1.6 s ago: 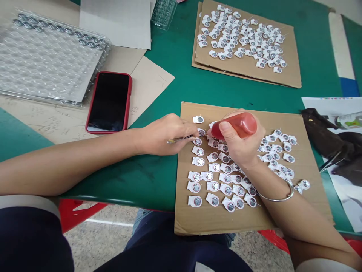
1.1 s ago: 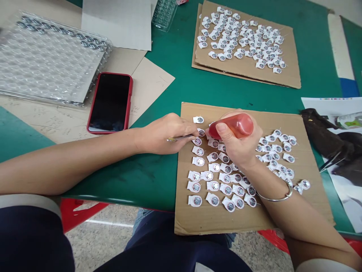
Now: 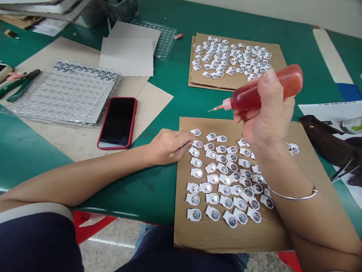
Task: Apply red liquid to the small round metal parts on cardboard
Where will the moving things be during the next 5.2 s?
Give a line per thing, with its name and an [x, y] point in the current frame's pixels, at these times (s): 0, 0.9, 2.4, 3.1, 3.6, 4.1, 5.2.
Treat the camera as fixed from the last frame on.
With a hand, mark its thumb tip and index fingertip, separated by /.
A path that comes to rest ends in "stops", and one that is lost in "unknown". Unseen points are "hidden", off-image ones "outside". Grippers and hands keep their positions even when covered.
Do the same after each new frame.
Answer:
red liquid squeeze bottle with needle tip: [263, 90] hidden [216, 117] [217, 115] [218, 116] [229, 113] [222, 116]
thin metal pick with yellow end: [180, 149] [188, 166] [187, 167] [187, 166] [186, 165] [180, 157] [177, 149]
left hand: [189, 144]/[196, 141] [191, 152]/[195, 148] [191, 152]/[194, 149] [190, 151]/[194, 148] [191, 150]/[194, 148] [188, 146]/[190, 146] [188, 143]/[190, 143]

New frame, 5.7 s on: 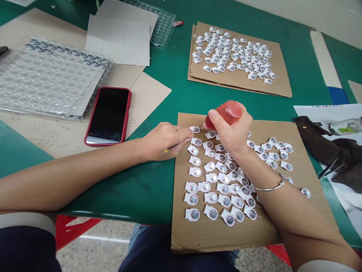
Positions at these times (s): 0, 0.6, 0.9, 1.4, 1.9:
thin metal pick with yellow end: [175, 146] [175, 144] [174, 141] [173, 137] [172, 135]

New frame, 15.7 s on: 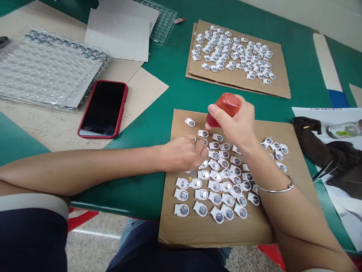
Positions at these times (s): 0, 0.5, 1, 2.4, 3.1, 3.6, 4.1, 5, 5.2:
red liquid squeeze bottle with needle tip: hidden hidden hidden [287, 104] [246, 135] [243, 135] [242, 135] [240, 141] [241, 141]
thin metal pick with yellow end: [192, 171] [192, 171] [191, 170] [191, 143] [187, 140] stops
left hand: [201, 150]/[200, 150] [201, 150]/[200, 150] [201, 150]/[198, 150] [200, 140]/[200, 142] [200, 140]/[201, 141] [199, 140]/[202, 141] stops

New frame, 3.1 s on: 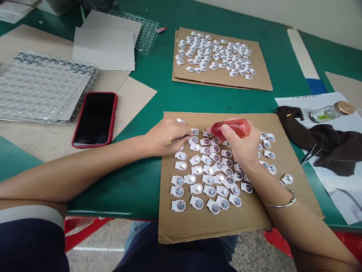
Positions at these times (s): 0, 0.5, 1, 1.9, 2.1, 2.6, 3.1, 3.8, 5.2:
red liquid squeeze bottle with needle tip: [230, 128] [228, 129] [227, 129] [225, 134] [226, 134] [225, 134] [225, 134] [224, 135] [288, 113]
thin metal pick with yellow end: [177, 140] [178, 140] [178, 140] [178, 139] [178, 139] [178, 138] [177, 135] [176, 130] [194, 141]
left hand: [189, 138]/[191, 139] [188, 138]/[191, 139] [188, 138]/[191, 139] [187, 137]/[191, 138] [187, 137]/[191, 138] [187, 137]/[190, 138] [188, 137]/[191, 137] [189, 134]/[191, 135] [208, 139]/[210, 139]
right hand: [222, 128]/[225, 123] [221, 128]/[223, 123] [218, 129]/[223, 123] [215, 136]/[220, 127] [215, 136]/[221, 127] [215, 135]/[220, 127] [214, 136]/[219, 128] [213, 136]/[218, 127] [312, 103]/[275, 110]

